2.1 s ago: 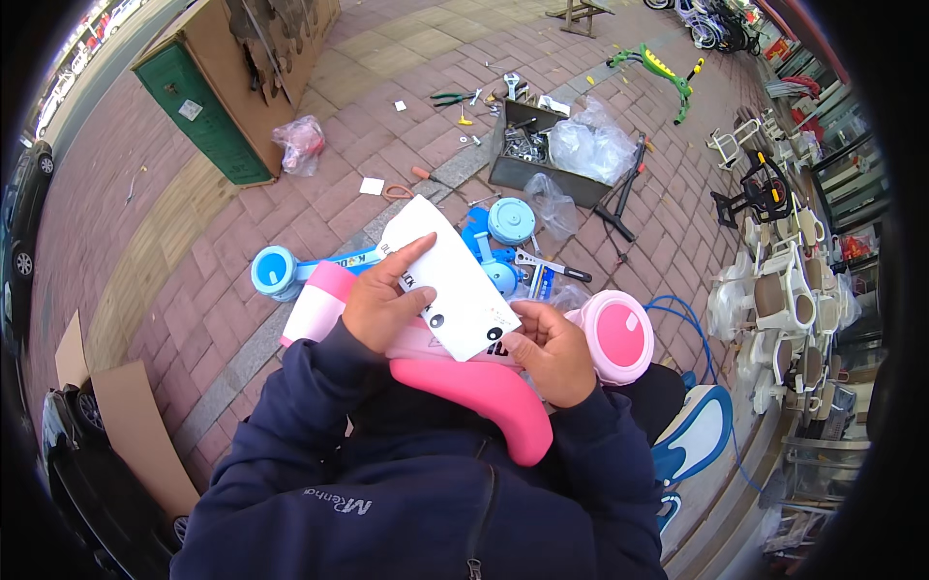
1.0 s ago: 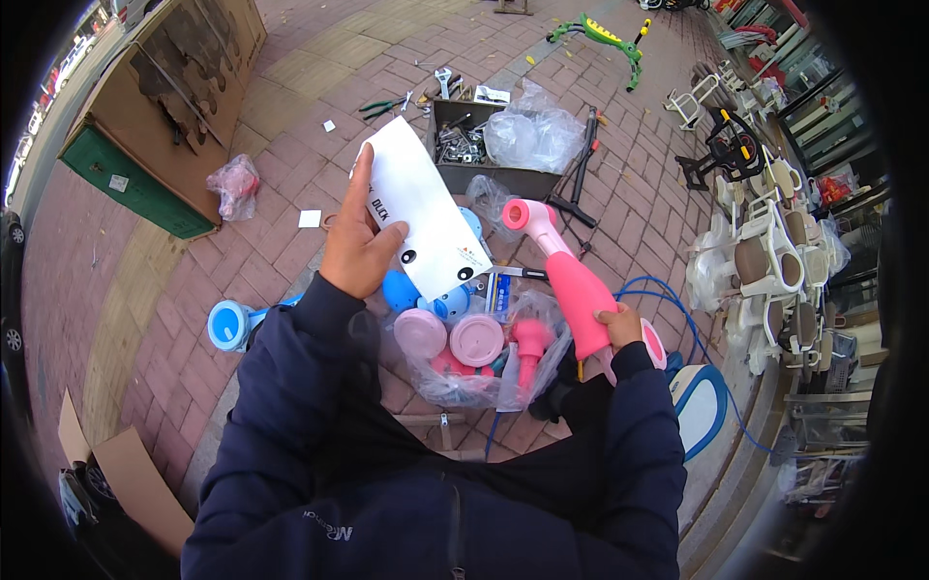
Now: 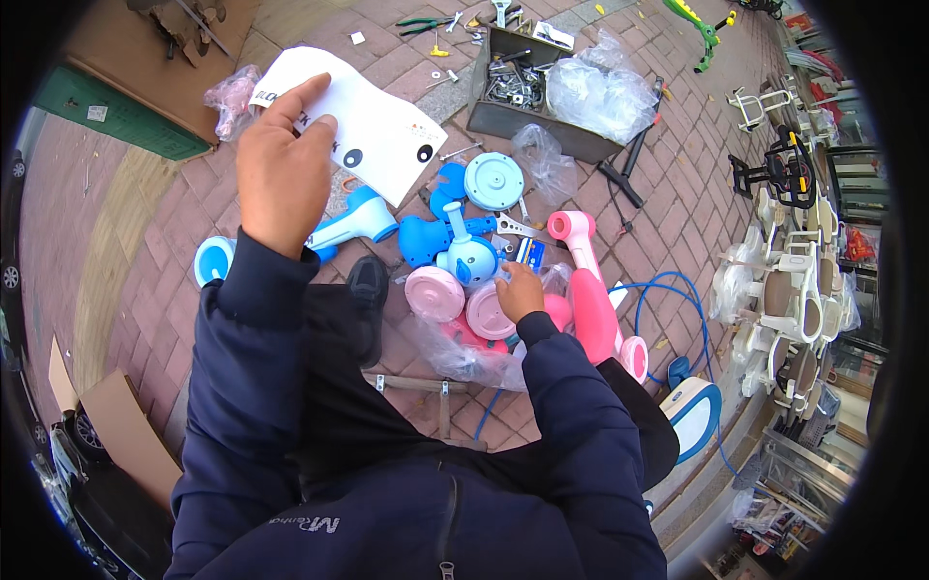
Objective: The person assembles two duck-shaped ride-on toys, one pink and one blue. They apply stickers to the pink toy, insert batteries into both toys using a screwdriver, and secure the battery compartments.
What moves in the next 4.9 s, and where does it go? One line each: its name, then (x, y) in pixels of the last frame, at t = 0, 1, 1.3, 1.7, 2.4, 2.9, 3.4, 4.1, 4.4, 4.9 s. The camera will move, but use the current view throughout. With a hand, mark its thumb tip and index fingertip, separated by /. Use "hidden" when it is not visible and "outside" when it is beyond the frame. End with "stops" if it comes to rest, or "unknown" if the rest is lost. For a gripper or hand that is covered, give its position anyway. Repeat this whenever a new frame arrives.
white DUCK sticker sheet: (363, 123) (436, 290) (443, 283) (496, 267) (489, 317) stops
pink duck head with handlebars: (235, 99) (235, 99) (241, 94) (282, 115) (509, 212) (609, 312) (550, 212) (627, 268) (591, 305) (591, 294)
clear plastic wrapping bag: (232, 101) (232, 101) (235, 97) (269, 103) (639, 301) (701, 348) (684, 256) (721, 289) (716, 306) (813, 358)
black oval eye sticker: (353, 158) (400, 291) (405, 284) (459, 269) hidden hidden hidden hidden hidden hidden
black oval eye sticker: (424, 152) (427, 283) (429, 310) (479, 303) hidden hidden hidden hidden hidden hidden
left hand: (324, 118)/(324, 79) (244, 147)/(246, 137) (239, 134)/(237, 125) (246, 115)/(252, 109) (597, 299)/(624, 275) (580, 265)/(563, 249) (578, 261)/(546, 267) (546, 214)/(530, 253) (511, 160)/(499, 193) (581, 316)/(584, 263)
right hand: (498, 280)/(505, 269) (434, 294)/(431, 286) (439, 286)/(437, 281) (493, 280)/(490, 271) (574, 276)/(583, 254) (641, 269)/(624, 257) (540, 293)/(557, 272) (667, 265)/(671, 265) (638, 276)/(635, 276) (615, 297)/(613, 258)

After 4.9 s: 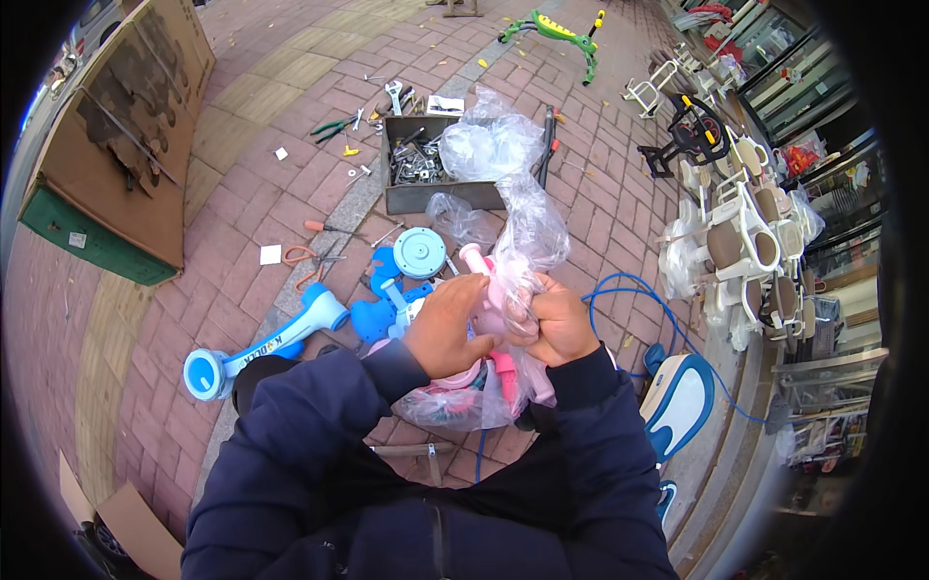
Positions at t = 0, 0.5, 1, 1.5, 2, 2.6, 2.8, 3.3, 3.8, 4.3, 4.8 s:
white DUCK sticker sheet: (424, 358) (424, 358) (424, 358) (416, 318) (466, 280) outside (564, 543) (593, 549) hidden outside outside
pink duck head with handlebars: (493, 312) (422, 270) (380, 236) (387, 222) (432, 266) (487, 441) (482, 427) (449, 450) (440, 527) stops
clear plastic wrapping bag: (525, 254) (511, 289) (483, 360) (463, 333) stops
black oval eye sticker: hidden (413, 357) (413, 357) hidden hidden hidden hidden (541, 496) outside outside hidden
black oval eye sticker: hidden hidden (434, 375) (452, 361) (483, 335) hidden hidden hidden (486, 508) (454, 513) hidden
left hand: (499, 334)/(486, 291) (438, 263)/(406, 223) (362, 195)/(346, 186) (346, 196)/(349, 195) (393, 211)/(422, 213) (460, 382)/(488, 393) (434, 457)/(444, 400) (389, 459)/(405, 430) (464, 489)/(473, 434) (435, 470)/(440, 451) (428, 503)/(441, 504)
right hand: (518, 308)/(503, 278) (550, 293)/(547, 290) (489, 382)/(493, 370) (419, 346)/(437, 336) (508, 268)/(496, 257) (574, 349)/(550, 365) (593, 347)/(557, 356) (621, 407)/(629, 393) (548, 410)/(559, 394) (486, 466)/(501, 464) (455, 506)/(461, 507)

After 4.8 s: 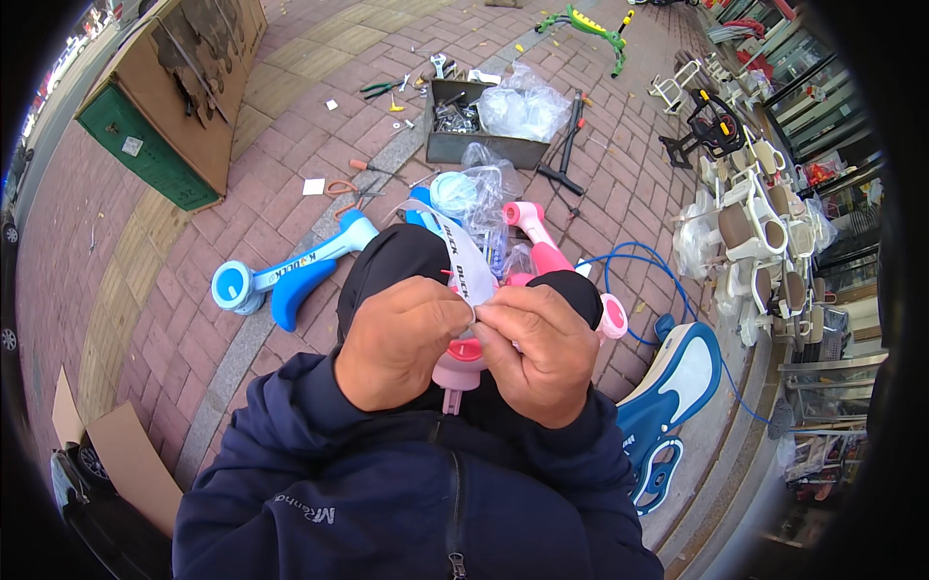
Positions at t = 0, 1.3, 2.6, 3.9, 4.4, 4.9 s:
white DUCK sticker sheet: (464, 264) (469, 354) (466, 248) (429, 252) stops
left hand: (452, 331)/(468, 314) (470, 343)/(475, 338) (447, 295)/(436, 279) (415, 265)/(405, 255) stops
right hand: (479, 327)/(488, 311) (494, 336)/(489, 328) (450, 343)/(453, 330) (506, 333)/(499, 305) (501, 332)/(490, 307) (500, 329)/(488, 304)

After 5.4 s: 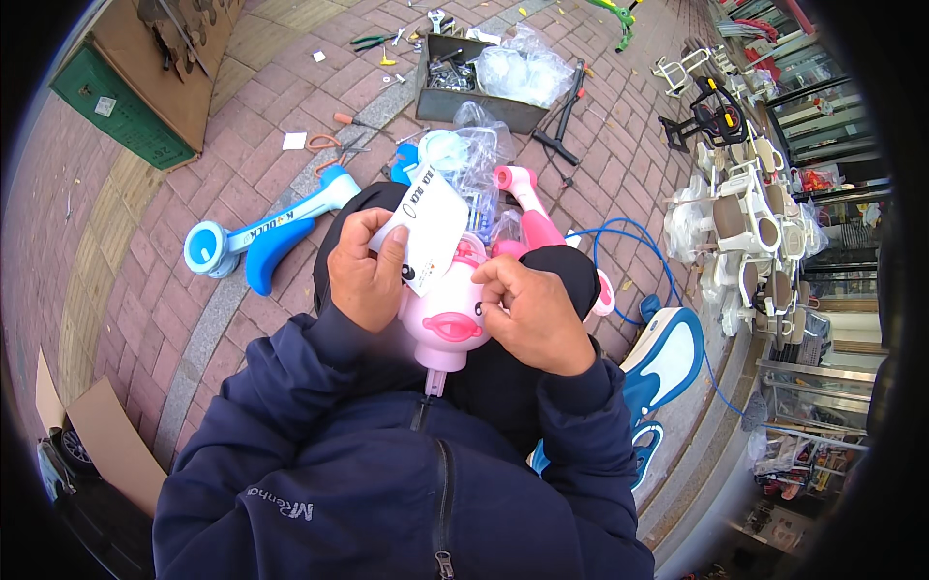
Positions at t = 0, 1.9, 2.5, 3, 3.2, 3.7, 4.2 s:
white DUCK sticker sheet: (433, 225) (453, 225) (373, 231) (383, 204) (385, 211) (372, 221) (401, 205)
black oval eye sticker: (408, 273) (476, 295) hidden hidden hidden hidden hidden
left hand: (399, 231)/(390, 220) (451, 305)/(468, 292) (459, 310)/(457, 287) (463, 313)/(467, 301) stops
right hand: (490, 305)/(484, 277) (508, 278)/(536, 253) (475, 308)/(487, 296) (482, 308)/(491, 299) (482, 312)/(488, 301) (483, 310)/(487, 304) (485, 311)/(481, 304)

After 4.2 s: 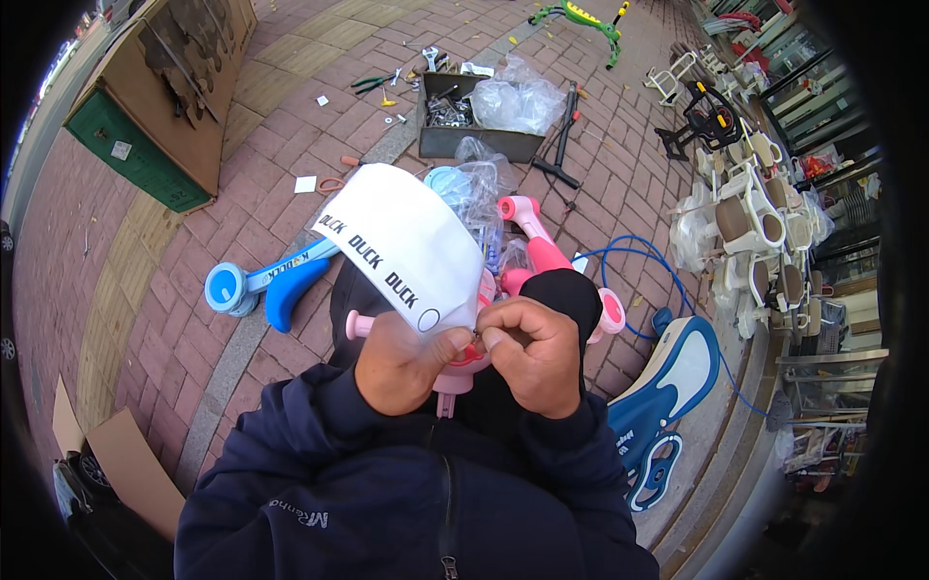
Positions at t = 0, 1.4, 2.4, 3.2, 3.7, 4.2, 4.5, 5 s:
white DUCK sticker sheet: (402, 244) (387, 242) (346, 230) (340, 231) (341, 228) (344, 228) (340, 230) (335, 228)
pink duck head with handlebars: (464, 354) (464, 354) (464, 354) (464, 354) (464, 354) (464, 354) (464, 354) (413, 335)
left hand: (464, 332)/(470, 327) (439, 294)/(458, 294) (413, 265)/(416, 257) stops
right hand: (485, 334)/(481, 329) (432, 354)/(426, 332) (464, 312)/(469, 313) (467, 314)/(467, 308) (459, 316)/(456, 310) (458, 315)/(457, 311) (452, 314)/(458, 311) (455, 342)/(446, 319)

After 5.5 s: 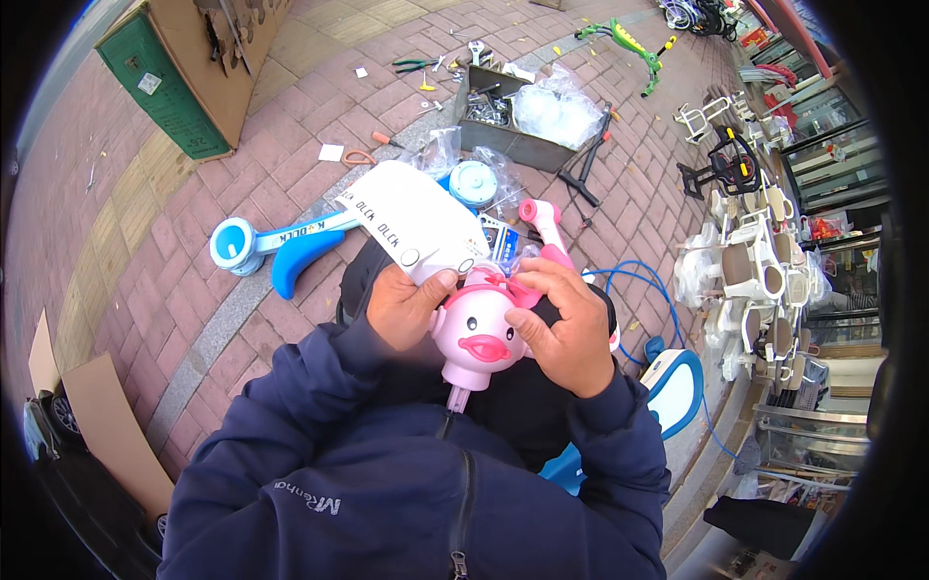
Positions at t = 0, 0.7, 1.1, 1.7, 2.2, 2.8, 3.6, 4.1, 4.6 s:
white DUCK sticker sheet: (414, 217) (517, 246) (633, 281) (522, 363) stops
pink duck head with handlebars: (480, 331) (478, 332) (463, 321) (491, 132) (547, 174) (547, 153) (551, 122) (511, 75) (484, 57)
black oval eye sticker: (509, 333) (497, 323) (492, 319) (509, 106) (572, 162) (523, 142) hidden hidden hidden
black oval eye sticker: (472, 323) (472, 323) (457, 316) (476, 115) (543, 165) hidden hidden hidden hidden
left hand: (452, 276)/(463, 264) (456, 262)/(464, 246) (403, 339)/(418, 298) (448, 171)/(440, 147) (513, 206)/(508, 157) (554, 173)/(532, 139) (536, 155)/(550, 150) (514, 112)/(520, 106) (489, 89)/(485, 88)
right hand: (499, 327)/(517, 287) (543, 310)/(540, 301) (632, 299)/(628, 298) (540, 344)/(546, 340) (557, 204)/(553, 193) (533, 205)/(576, 174) (517, 217)/(557, 177) (584, 200)/(598, 190) (493, 288)/(500, 287)

